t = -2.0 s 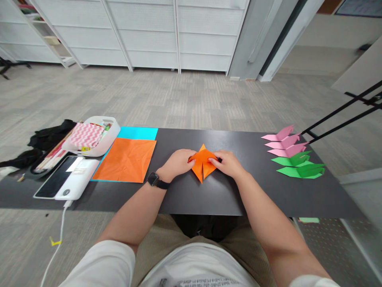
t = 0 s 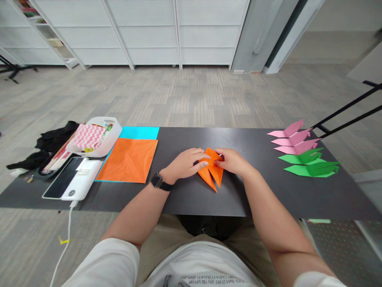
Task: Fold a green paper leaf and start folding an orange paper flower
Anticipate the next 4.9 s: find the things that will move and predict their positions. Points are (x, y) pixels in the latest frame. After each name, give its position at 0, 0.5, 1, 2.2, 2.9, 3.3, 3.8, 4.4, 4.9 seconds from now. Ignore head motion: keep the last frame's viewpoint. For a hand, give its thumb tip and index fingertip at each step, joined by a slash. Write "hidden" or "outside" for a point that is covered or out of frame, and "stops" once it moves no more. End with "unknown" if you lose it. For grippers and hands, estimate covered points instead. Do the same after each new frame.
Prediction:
folded orange origami paper: (211, 168) (209, 164) (203, 157) (203, 154) (204, 151) stops
left hand: (207, 163)/(211, 160) (201, 154)/(204, 154) (195, 151)/(195, 154) (202, 162)/(198, 161) (204, 159)/(199, 158) (203, 160)/(199, 157) (204, 160)/(198, 158) (198, 161)/(197, 158) (193, 156)/(195, 156)
right hand: (216, 163)/(210, 159) (219, 151)/(215, 151) (211, 168)/(211, 164) (215, 156)/(215, 154) (208, 157)/(219, 134) (213, 153)/(225, 134) (230, 144)/(240, 132) (208, 162)/(204, 163) (215, 157)/(211, 158)

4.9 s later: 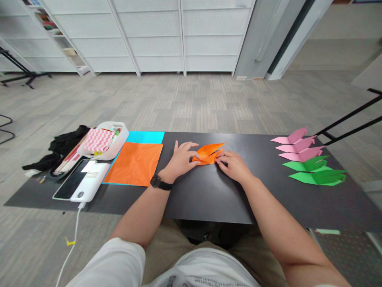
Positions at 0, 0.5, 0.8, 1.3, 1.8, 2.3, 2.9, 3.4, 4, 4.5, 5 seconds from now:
folded orange origami paper: (207, 155) (206, 155) (205, 155) (204, 152) (202, 152) (202, 152) (201, 152) (203, 160) (206, 162) stops
left hand: (197, 161)/(199, 161) (194, 161)/(194, 162) (192, 163)/(191, 162) (201, 159)/(196, 146) (199, 158)/(192, 142) (191, 155)/(185, 142) (182, 152)/(182, 144) (191, 151)/(193, 148) (197, 159)/(199, 160) (200, 161)/(202, 159) (202, 167)/(204, 159)
right hand: (219, 162)/(214, 163) (219, 162)/(215, 163) (219, 162)/(215, 163) (212, 167)/(207, 163) (206, 170)/(202, 163) (207, 169)/(202, 164) (207, 170)/(202, 164) (210, 165)/(211, 166) (214, 161)/(210, 162) (213, 163)/(210, 163) (213, 165)/(207, 161)

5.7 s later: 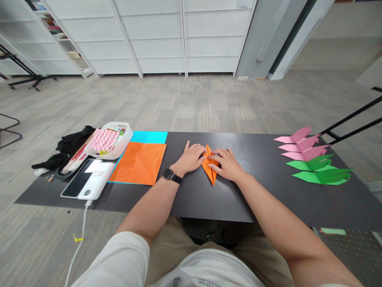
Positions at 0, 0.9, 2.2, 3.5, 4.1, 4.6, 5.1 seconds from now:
left hand: (203, 157)/(207, 154) (204, 153)/(206, 152) (215, 171)/(209, 159) (209, 164)/(208, 164) (208, 167)/(209, 168) (206, 165)/(207, 165) (206, 166)/(209, 168)
right hand: (210, 165)/(208, 159) (214, 160)/(212, 154) (215, 160)/(212, 153) (214, 161)/(214, 164) (216, 166)/(215, 167) stops

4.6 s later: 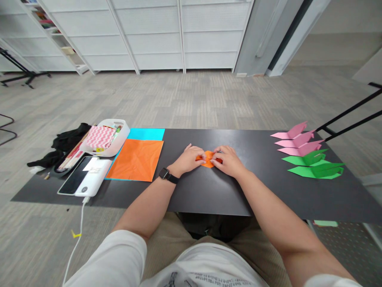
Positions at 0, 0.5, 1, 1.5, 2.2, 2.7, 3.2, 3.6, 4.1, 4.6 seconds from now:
left hand: (203, 161)/(204, 161) (203, 162)/(206, 164) (202, 161)/(208, 165) (201, 162)/(208, 166) (204, 165)/(207, 168) (197, 166)/(200, 168) (208, 166)/(213, 160) (204, 160)/(207, 161) (200, 159)/(210, 155) (205, 163)/(212, 156)
right hand: (212, 160)/(213, 162) (212, 160)/(213, 161) (212, 160)/(212, 157) (216, 161)/(214, 153) (214, 161)/(210, 156) (214, 161)/(210, 156) (215, 157)/(211, 155) (216, 163)/(207, 162) (220, 159)/(209, 156) (215, 163)/(211, 161)

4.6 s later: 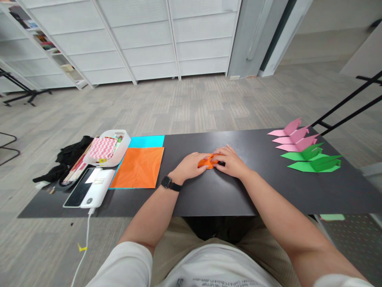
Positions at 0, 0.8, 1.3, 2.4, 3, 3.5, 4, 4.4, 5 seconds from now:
left hand: (206, 166)/(213, 158) (206, 164)/(209, 163) (205, 163)/(209, 165) (202, 164)/(211, 167) (201, 164)/(210, 168) (200, 164)/(207, 168) (198, 172)/(200, 171) (207, 165)/(208, 161) (206, 163)/(206, 164)
right hand: (216, 165)/(211, 163) (213, 163)/(213, 164) (212, 162)/(214, 163) (212, 162)/(213, 158) (219, 159)/(217, 155) (214, 161)/(211, 157) stops

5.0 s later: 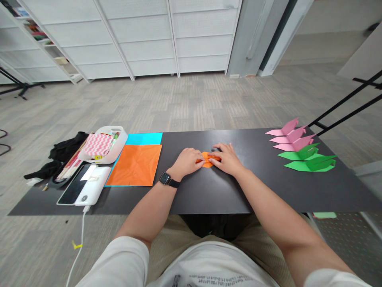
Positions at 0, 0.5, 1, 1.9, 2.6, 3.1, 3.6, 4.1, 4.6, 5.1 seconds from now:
folded orange origami paper: (207, 159) (207, 160) (207, 160) (205, 137) (209, 145) (207, 147) (208, 158) stops
left hand: (203, 162)/(204, 163) (204, 162)/(206, 160) (203, 156)/(207, 153) (198, 145)/(196, 146) (205, 150)/(203, 151) (208, 151)/(200, 140) (211, 158)/(206, 158) (189, 153)/(200, 152) (205, 164)/(206, 162) (206, 165)/(204, 164)
right hand: (211, 160)/(208, 156) (210, 160)/(208, 160) (211, 157)/(209, 156) (219, 150)/(221, 142) (214, 154)/(212, 152) (215, 153)/(213, 155) (217, 154)/(213, 155) (215, 158)/(211, 159) (211, 162)/(209, 161) (210, 164)/(211, 165)

